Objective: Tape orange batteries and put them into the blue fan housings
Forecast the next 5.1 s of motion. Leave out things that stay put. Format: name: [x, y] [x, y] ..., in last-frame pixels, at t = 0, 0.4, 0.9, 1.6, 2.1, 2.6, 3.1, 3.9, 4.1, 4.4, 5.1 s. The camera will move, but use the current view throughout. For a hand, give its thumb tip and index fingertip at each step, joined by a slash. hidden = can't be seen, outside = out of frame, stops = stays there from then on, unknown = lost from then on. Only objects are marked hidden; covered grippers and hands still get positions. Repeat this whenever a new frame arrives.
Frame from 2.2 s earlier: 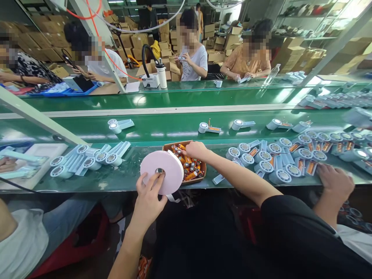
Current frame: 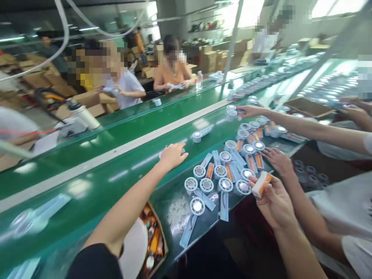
white tape roll: [133, 248] [133, 248] [133, 248] [133, 248] [133, 248] [133, 248] [133, 248] outside outside outside outside
blue fan housing: [201, 135] [194, 132] [139, 183] [148, 177] [142, 179] [146, 177] [137, 174] [159, 165] stops
orange battery: [263, 184] [236, 200] [136, 183] [138, 179] [142, 178] [147, 178] [154, 173] [167, 163] stops
left hand: [184, 156]/[182, 147] [189, 145]/[188, 139] [126, 194]/[129, 190] [140, 182]/[138, 178] [141, 174]/[138, 170] [144, 176]/[141, 170] [131, 190]/[134, 177] outside outside outside outside
right hand: [260, 184]/[259, 177] [236, 201]/[233, 190] [138, 182]/[138, 174] [142, 179]/[140, 176] [139, 186]/[140, 180] [147, 175]/[150, 176] [147, 172]/[148, 170] outside outside/[127, 278] outside/[123, 275] outside

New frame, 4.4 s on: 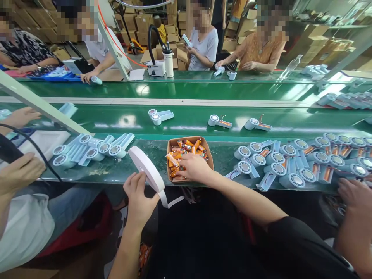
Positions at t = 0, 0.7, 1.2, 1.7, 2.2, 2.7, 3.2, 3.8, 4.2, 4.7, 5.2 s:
white tape roll: [146, 168] [171, 171] [177, 166] [191, 150] [193, 155] [193, 155] [193, 155] [195, 151] [162, 155] [147, 170] [163, 168]
blue fan housing: [162, 118] [162, 118] [162, 118] [162, 118] [186, 119] [195, 123] [195, 126] [219, 122] [227, 125] stops
orange battery: [181, 161] [219, 158] [221, 153] [246, 133] [258, 131] [199, 116] [210, 120] [223, 124] [238, 129] stops
orange battery: hidden hidden hidden hidden hidden hidden hidden hidden hidden [171, 156] [191, 150]
left hand: [156, 184]/[149, 173] [160, 186]/[176, 173] [178, 181]/[181, 169] [188, 166]/[191, 151] [184, 129]/[183, 126] [195, 126]/[192, 125] [199, 125]/[196, 123] [187, 171]/[196, 156] [171, 173]/[165, 158] [160, 185]/[150, 171] [161, 186]/[166, 171]
right hand: [176, 173]/[179, 170] [201, 158]/[190, 154] [215, 152]/[214, 149] [248, 129]/[251, 124] [255, 136]/[259, 128] [198, 125]/[194, 122] [194, 131]/[194, 129] [219, 128]/[217, 128] [185, 196]/[184, 201] [168, 163]/[170, 160] [186, 153]/[186, 147]

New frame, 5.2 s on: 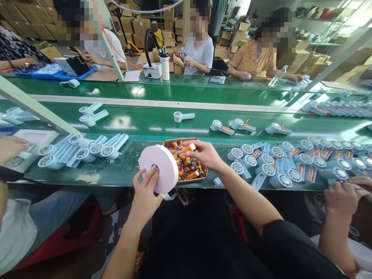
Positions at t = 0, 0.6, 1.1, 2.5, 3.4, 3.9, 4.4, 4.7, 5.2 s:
white tape roll: [158, 168] [170, 172] [166, 167] [183, 162] [183, 162] [180, 160] [141, 160] [127, 169] [146, 168]
blue fan housing: [183, 117] [183, 117] [183, 117] [199, 123] [199, 121] [211, 120] stops
orange battery: [186, 150] [196, 149] [198, 159] [229, 116] [202, 123] [216, 123] stops
left hand: [156, 187]/[161, 171] [158, 191]/[172, 175] [155, 181]/[172, 169] [199, 125]/[196, 124] [205, 120]/[202, 120] [171, 177]/[183, 158] [157, 178]/[143, 162] [150, 184]/[134, 169] [159, 187]/[148, 169]
right hand: [182, 153]/[181, 147] [197, 158]/[195, 157] [193, 167]/[190, 154] [228, 125]/[233, 118] [200, 128]/[200, 127] [218, 143]/[213, 141] [174, 221]/[183, 220] [184, 166]/[187, 162] [188, 161]/[188, 160]

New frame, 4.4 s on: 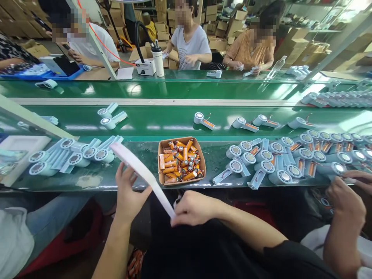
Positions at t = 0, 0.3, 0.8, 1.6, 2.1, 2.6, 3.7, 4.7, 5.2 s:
white tape roll: [135, 164] [119, 174] [140, 173] [161, 168] [192, 181] [179, 164] [179, 164] [155, 153] [139, 164]
blue fan housing: [107, 153] [107, 153] [107, 153] [107, 153] [107, 153] [109, 148] [184, 124] [213, 120] [213, 120]
orange battery: hidden hidden [183, 160] [191, 156] [243, 124] [252, 165] [187, 126] [202, 126] [202, 126]
left hand: [152, 182]/[137, 166] [145, 189]/[128, 174] [155, 191]/[142, 174] [155, 187]/[168, 172] [190, 200]/[192, 179] [119, 153]/[120, 153] [189, 121]/[186, 119] [166, 174]/[160, 157] [150, 184]/[140, 169]
right hand: [171, 226]/[180, 224] [181, 167]/[184, 163] [184, 162]/[184, 161] [186, 154]/[184, 149] [236, 125]/[238, 124] [252, 162]/[256, 157] [185, 131]/[184, 126] [187, 180]/[184, 177] [177, 160]/[180, 160]

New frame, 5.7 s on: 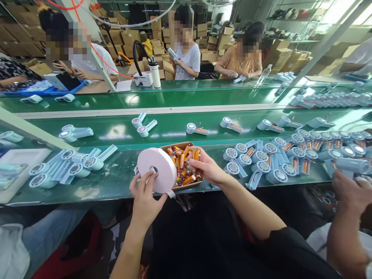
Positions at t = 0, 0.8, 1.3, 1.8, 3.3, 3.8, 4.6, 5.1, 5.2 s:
white tape roll: [156, 170] [169, 172] [174, 166] [174, 166] [173, 164] [163, 170] [137, 176] [151, 171] [154, 171]
blue fan housing: [146, 129] [146, 129] [158, 122] hidden [199, 125] stops
orange battery: [196, 156] [203, 157] [224, 127] [190, 120] [194, 130] stops
orange battery: hidden hidden hidden hidden hidden hidden [180, 152] [188, 146] [193, 145]
left hand: [161, 187]/[158, 174] [176, 189]/[174, 177] [171, 135]/[168, 134] unknown
right hand: [189, 157]/[188, 152] [199, 151]/[196, 149] [225, 126]/[228, 123] [190, 125]/[191, 120] [197, 185]/[194, 178] [193, 192]/[197, 197] [180, 156]/[178, 152] [189, 140]/[185, 137] [188, 148]/[183, 138]

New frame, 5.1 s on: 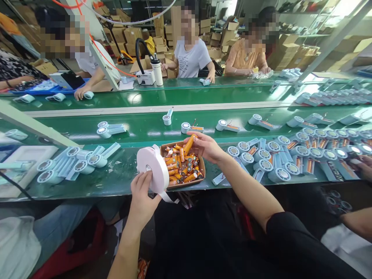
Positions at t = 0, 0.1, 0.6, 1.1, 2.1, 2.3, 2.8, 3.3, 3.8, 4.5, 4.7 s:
white tape roll: [152, 169] [155, 169] [160, 170] [166, 174] [173, 160] [173, 160] [173, 160] [173, 160] [171, 159] [152, 166] [156, 165]
blue fan housing: [167, 117] [167, 117] [167, 117] [167, 117] [177, 123] [174, 131] [175, 130] [179, 128] [185, 128] stops
orange battery: [189, 144] [194, 143] [190, 160] [198, 155] [238, 133] [203, 120] [179, 131] [182, 128] [191, 131] stops
left hand: [158, 188]/[153, 172] [156, 187]/[157, 170] [154, 187]/[165, 172] [178, 190]/[175, 178] [178, 129]/[177, 127] [175, 136]/[172, 134] [180, 127]/[175, 129] [181, 123]/[179, 124] [164, 178]/[171, 163] [162, 183]/[153, 169] [162, 183]/[157, 170]
right hand: [190, 139]/[186, 135] [189, 146]/[184, 137] [186, 166]/[180, 151] [198, 147]/[201, 142] [241, 135]/[245, 134] [201, 126]/[203, 121] [178, 134]/[179, 131] [182, 130]/[179, 130] [202, 163]/[199, 166] [184, 161]/[190, 158] [185, 161]/[184, 161]

